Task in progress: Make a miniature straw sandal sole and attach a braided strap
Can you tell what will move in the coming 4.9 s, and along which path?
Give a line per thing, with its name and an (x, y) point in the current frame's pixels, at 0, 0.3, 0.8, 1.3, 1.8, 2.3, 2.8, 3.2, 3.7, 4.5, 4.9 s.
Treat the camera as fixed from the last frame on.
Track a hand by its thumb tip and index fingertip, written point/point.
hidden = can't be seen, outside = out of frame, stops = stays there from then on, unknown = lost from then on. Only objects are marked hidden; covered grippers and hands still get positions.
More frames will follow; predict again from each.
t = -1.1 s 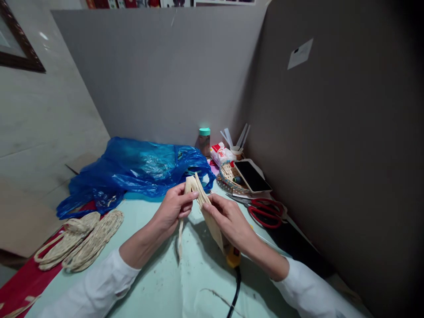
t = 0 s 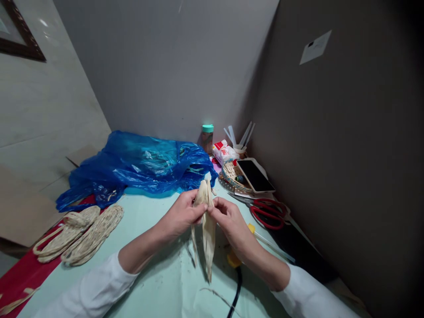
bunch of pale straw strips: (206, 210) (207, 213) (205, 209) (199, 202) (176, 195) (202, 204) (200, 207) (200, 207) (203, 204) (204, 207) (208, 204)
left hand: (217, 208)/(210, 207) (209, 206)/(210, 205) (207, 203)/(205, 203) (207, 189)/(201, 199) (186, 176)/(185, 187) (214, 208)/(211, 201) (205, 212)/(214, 191) (210, 209)/(215, 191) (209, 202)/(215, 206) (203, 203)/(204, 209) (201, 207)/(201, 218)
right hand: (207, 205)/(213, 213) (208, 206)/(214, 213) (208, 202)/(210, 213) (201, 212)/(200, 213) (182, 262)/(184, 277) (207, 200)/(196, 199) (205, 202)/(204, 211) (208, 200)/(207, 212) (208, 201)/(209, 212) (209, 202)/(207, 215) (207, 203)/(206, 219)

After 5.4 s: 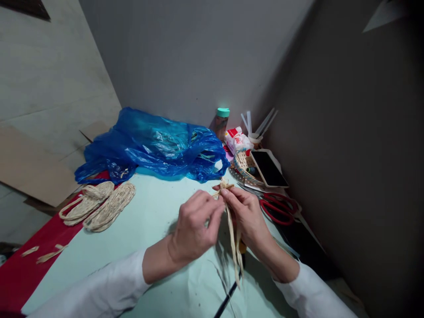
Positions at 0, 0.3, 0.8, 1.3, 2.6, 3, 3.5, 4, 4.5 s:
bunch of pale straw strips: (225, 196) (215, 200) (207, 204) (203, 208) (205, 217) (212, 209) (212, 215) (215, 215) (211, 209)
left hand: (220, 205)/(225, 207) (215, 196)/(218, 202) (212, 201)/(215, 211) (204, 196)/(199, 215) (213, 215)/(214, 195) (214, 205)/(210, 206) (218, 213)/(209, 213) (220, 209)/(216, 210) (212, 204)/(205, 211)
right hand: (222, 189)/(219, 203) (211, 202)/(209, 214) (207, 209)/(206, 220) (210, 208)/(209, 216) (210, 207)/(214, 215) (218, 194)/(220, 202) (217, 204)/(219, 209) (216, 200)/(221, 210) (219, 196)/(219, 200)

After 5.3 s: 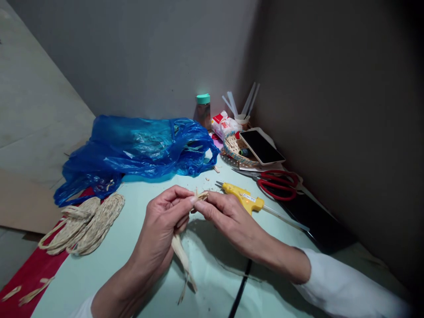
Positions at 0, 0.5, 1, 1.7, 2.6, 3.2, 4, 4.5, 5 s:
bunch of pale straw strips: (196, 201) (198, 194) (203, 190) (200, 196) (200, 193) (197, 195) (198, 201) (195, 203) (194, 218)
left hand: (198, 195)/(191, 200) (193, 199)/(195, 205) (199, 204)/(202, 190) (207, 212)/(212, 205) (205, 194)/(210, 214) (200, 192)/(196, 197) (198, 200)/(203, 215) (197, 197)/(200, 207) (205, 202)/(196, 203)
right hand: (195, 202)/(209, 220) (199, 195)/(206, 225) (204, 193)/(212, 224) (205, 187)/(203, 207) (204, 193)/(203, 188) (203, 198)/(205, 201) (199, 209)/(200, 201) (196, 209)/(203, 211) (196, 217)/(200, 215)

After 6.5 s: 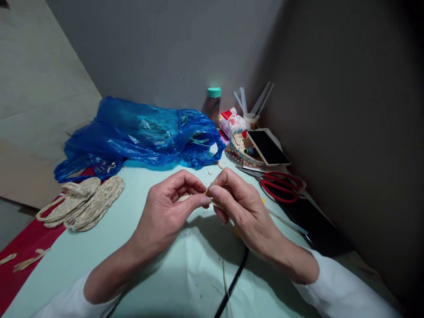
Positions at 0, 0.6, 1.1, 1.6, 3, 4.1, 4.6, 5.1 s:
bunch of pale straw strips: (206, 198) (198, 193) (195, 191) (186, 189) (207, 183) (203, 185) (194, 185) (185, 186)
left hand: (210, 195)/(204, 195) (199, 187)/(198, 187) (196, 182)/(193, 189) (195, 179)/(191, 182) (204, 205)/(215, 204) (203, 189)/(206, 208) (194, 179)/(195, 194) (192, 176)/(194, 184)
right hand: (211, 185)/(218, 203) (206, 199)/(199, 183) (206, 203)/(203, 212) (188, 209)/(190, 206) (206, 180)/(213, 188) (207, 192)/(201, 180) (203, 205)/(197, 213) (192, 216)/(186, 207)

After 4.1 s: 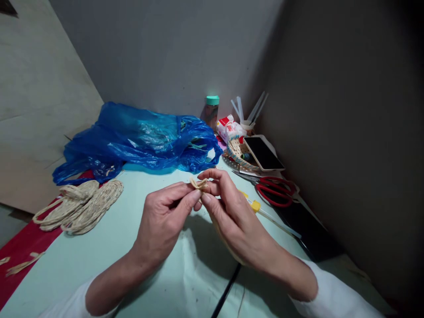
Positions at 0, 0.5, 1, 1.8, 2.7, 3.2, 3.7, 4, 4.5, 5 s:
bunch of pale straw strips: (201, 188) (192, 189) (184, 189) (199, 192) (212, 189) (196, 193) (195, 198) (188, 191) (210, 206) (210, 204)
left hand: (201, 192)/(203, 210) (193, 183)/(194, 197) (191, 180)/(192, 187) (197, 188)/(199, 184) (201, 192)/(206, 189) (197, 188)/(198, 203) (202, 193)/(199, 201) (195, 186)/(191, 199) (215, 206)/(209, 224) (212, 205)/(205, 225)
right hand: (205, 194)/(199, 183) (201, 208)/(195, 215) (190, 217)/(185, 209) (201, 189)/(206, 199) (206, 180)/(212, 182) (202, 194)/(199, 184) (193, 225)/(177, 225) (198, 197)/(201, 199) (206, 182)/(216, 200) (211, 182)/(214, 193)

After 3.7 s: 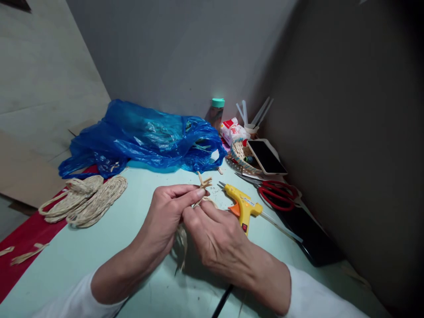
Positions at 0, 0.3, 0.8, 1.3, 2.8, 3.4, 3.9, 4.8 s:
bunch of pale straw strips: (201, 196) (195, 190) (216, 205) (215, 203) (204, 191) (212, 188) (217, 183) (198, 186)
left hand: (208, 192)/(204, 200) (202, 185)/(197, 198) (220, 205)/(214, 223) (218, 204)/(209, 224) (198, 188)/(202, 190) (211, 203)/(215, 203) (214, 187)/(216, 187) (203, 189)/(202, 198)
right hand: (199, 222)/(183, 222) (205, 195)/(207, 198) (213, 182)/(222, 199) (218, 181)/(220, 193) (207, 191)/(206, 206) (212, 184)/(208, 193) (219, 178)/(218, 191) (202, 206)/(196, 210)

